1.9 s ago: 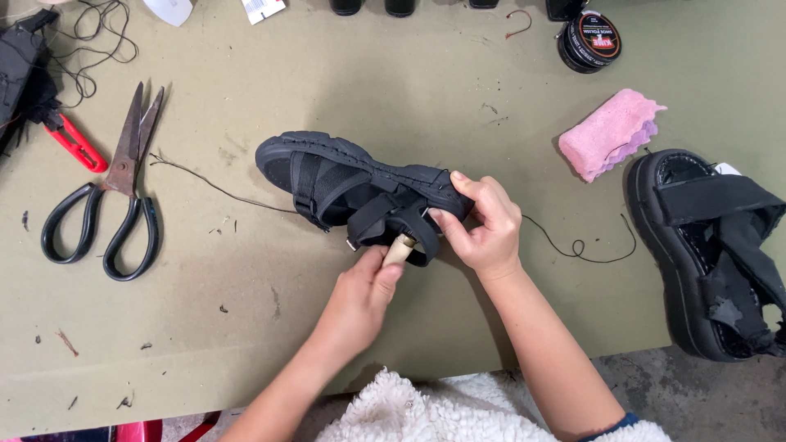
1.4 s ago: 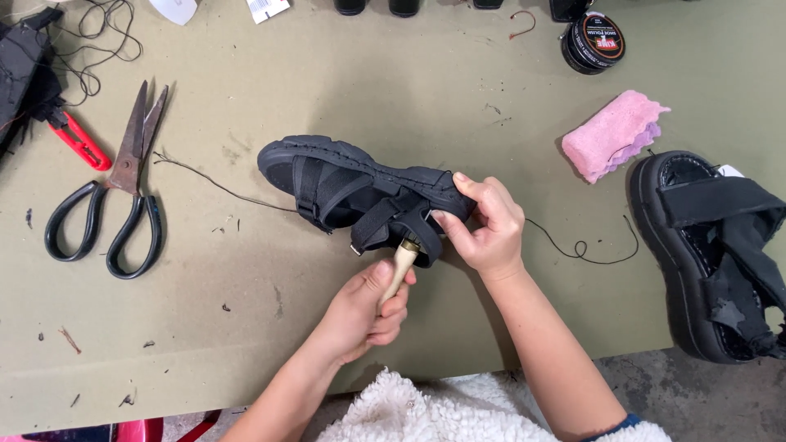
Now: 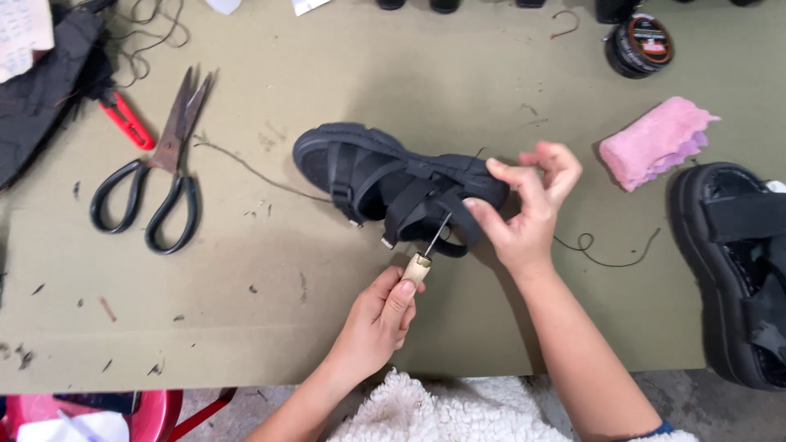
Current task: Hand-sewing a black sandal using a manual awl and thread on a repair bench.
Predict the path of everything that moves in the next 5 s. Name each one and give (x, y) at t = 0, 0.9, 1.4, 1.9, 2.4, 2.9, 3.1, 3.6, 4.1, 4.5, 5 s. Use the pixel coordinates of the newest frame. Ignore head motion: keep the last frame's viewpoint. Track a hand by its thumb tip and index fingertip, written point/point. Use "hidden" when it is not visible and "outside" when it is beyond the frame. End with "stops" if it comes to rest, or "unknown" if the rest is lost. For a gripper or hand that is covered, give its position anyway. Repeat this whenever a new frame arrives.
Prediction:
black strappy sandal: (399, 184) (402, 176) (402, 175) (401, 176) (403, 176) (405, 178) (405, 177) (403, 176) (402, 188) (425, 207) (419, 208)
wooden-handled awl: (419, 266) (403, 260) (406, 258) (406, 255) (403, 248) (410, 249) (405, 263) (314, 237) (184, 201) (417, 128) (426, 119)
black sewing thread: (582, 246) (582, 246) (582, 246) (582, 246) (582, 246) (582, 246) (582, 246) (265, 259) (300, 257) (268, 255) (491, 189)
left hand: (407, 280)/(420, 299) (397, 272)/(400, 297) (402, 267)/(391, 294) (399, 265)/(390, 291) (395, 252)/(397, 275) (401, 251)/(399, 275) (392, 270)/(400, 288) (42, 376)/(21, 386) (235, 206)/(228, 217) (405, 153)/(403, 123) (400, 142)/(400, 141)
right hand: (471, 199)/(489, 167) (470, 192)/(490, 159) (462, 183)/(490, 161) (461, 186)/(491, 162) (463, 180)/(495, 158) (480, 179)/(499, 160) (481, 177)/(498, 157) (475, 183)/(493, 160) (475, 195)/(494, 171) (483, 214)/(488, 189) (493, 197)/(499, 200)

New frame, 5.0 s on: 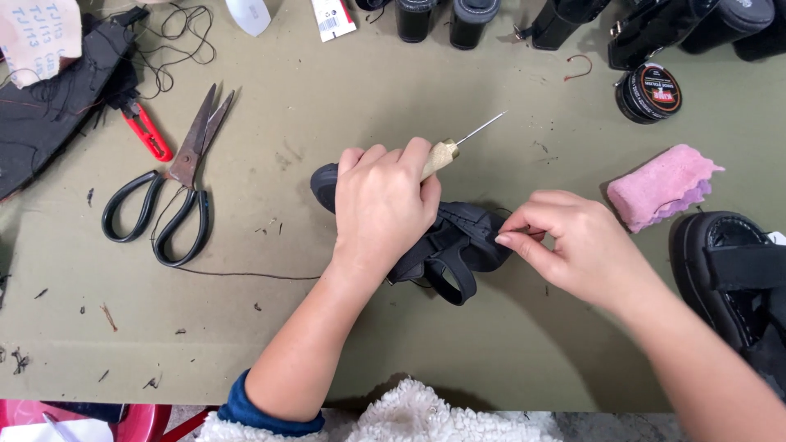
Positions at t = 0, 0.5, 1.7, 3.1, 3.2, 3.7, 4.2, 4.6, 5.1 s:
black strappy sandal: (430, 239) (425, 240) (428, 242) (425, 255) (426, 255) (428, 257) (427, 258) (424, 261) (424, 253)
wooden-handled awl: (442, 155) (452, 166) (457, 171) (470, 199) (472, 198) (473, 197) (474, 196) (474, 198) (472, 192)
black sewing thread: (501, 227) (488, 235) (503, 248) (505, 270) (506, 280) (499, 286) (487, 278) (487, 290) (505, 291)
left hand: (415, 175)/(415, 174) (414, 177)/(414, 184) (418, 181)/(415, 188) (429, 194)/(424, 200) (433, 196)/(426, 200) (435, 198)/(429, 202) (442, 197)/(437, 203) (443, 199)/(437, 203) (441, 191)/(434, 195)
right hand: (502, 234)/(508, 237) (480, 242)/(520, 256) (505, 262)/(497, 215) (532, 278)/(525, 287) (533, 289)/(517, 289) (487, 293)/(498, 292) (504, 281)/(504, 298) (500, 283)/(501, 309) (512, 290)/(512, 300)

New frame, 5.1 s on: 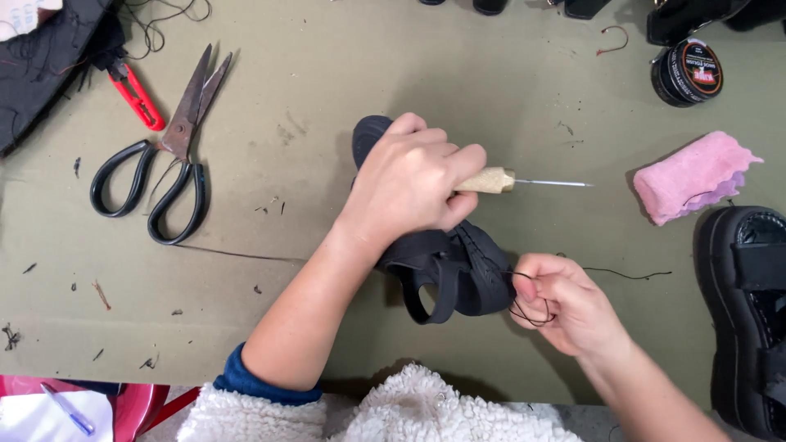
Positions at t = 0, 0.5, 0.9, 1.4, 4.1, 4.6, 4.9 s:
black strappy sandal: (438, 246) (445, 244) (445, 243) (442, 243) (450, 238) stops
wooden-handled awl: (495, 180) (493, 172) (485, 167) (482, 170) (489, 158) stops
black sewing thread: (522, 289) (540, 274) (528, 264) (513, 244) (593, 298) (540, 250) (531, 247)
left hand: (460, 178)/(452, 183) (457, 173)/(450, 183) (448, 170)/(444, 180) (446, 172)/(442, 181) (442, 168)/(438, 177) (454, 169)/(450, 173) (455, 169)/(452, 174)
right hand: (529, 286)/(528, 297) (563, 273)/(556, 265) (539, 291)/(564, 209) (515, 264)/(534, 172) outside/(766, 280) (542, 261)/(538, 244) (530, 252)/(533, 240)

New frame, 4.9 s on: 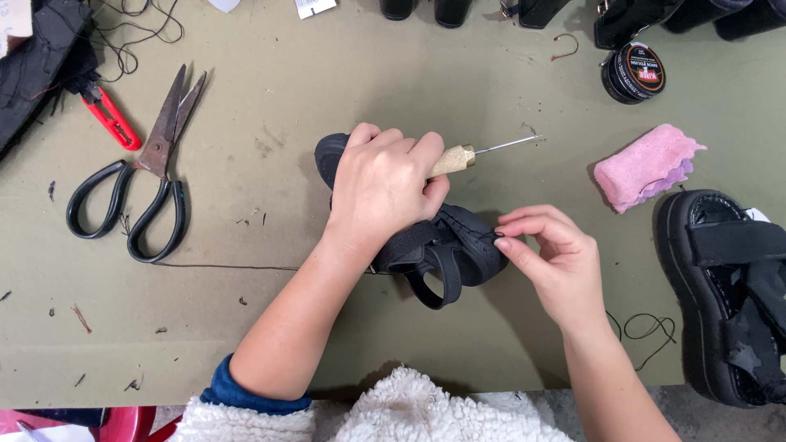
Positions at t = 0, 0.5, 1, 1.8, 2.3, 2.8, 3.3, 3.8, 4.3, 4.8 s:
black sewing thread: (500, 236) (501, 224) (491, 229) (490, 223) (513, 211) (479, 221) (480, 221) (479, 229) (480, 237) (504, 249)
right hand: (501, 243)/(503, 230) (514, 225)/(510, 220) (498, 231)/(502, 211) (492, 220)/(492, 188) (537, 179)/(541, 175) (483, 233)/(484, 221) (488, 227)/(484, 222) (483, 227)/(482, 230) (491, 224)/(488, 241) (530, 203)/(525, 186)

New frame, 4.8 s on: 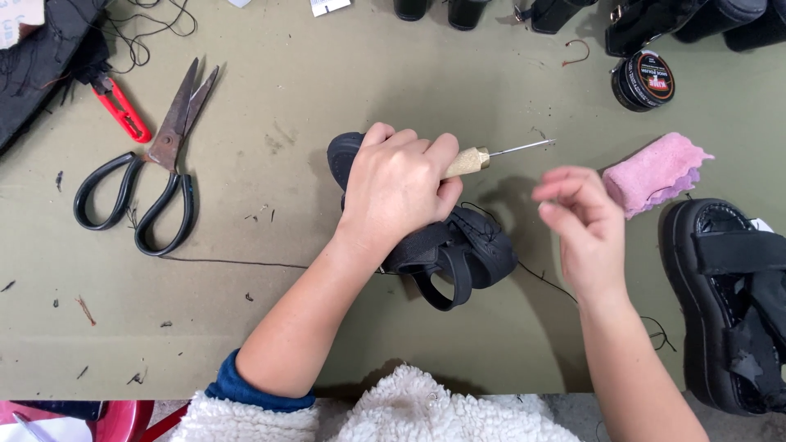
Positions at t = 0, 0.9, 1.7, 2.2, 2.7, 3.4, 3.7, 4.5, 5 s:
black sewing thread: (516, 252) (505, 218) (522, 221) (544, 209) (558, 202) (520, 218) (510, 223) (509, 214) (501, 226)
right hand: (541, 206)/(537, 189) (512, 210)/(504, 221) (572, 209)/(554, 210) unknown

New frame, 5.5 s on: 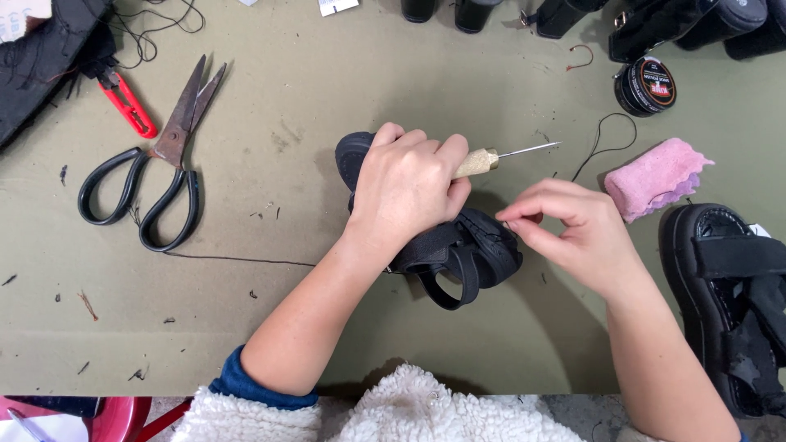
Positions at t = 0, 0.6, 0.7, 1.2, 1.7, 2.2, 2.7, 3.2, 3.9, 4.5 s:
right hand: (508, 220)/(502, 218) (511, 239)/(504, 234) (509, 234)/(502, 231) (508, 229)/(503, 239) (526, 221)/(517, 210) (513, 247)/(506, 238) (501, 230)/(499, 221) (501, 226)/(501, 227) (505, 227)/(507, 230) (512, 242)/(512, 240)

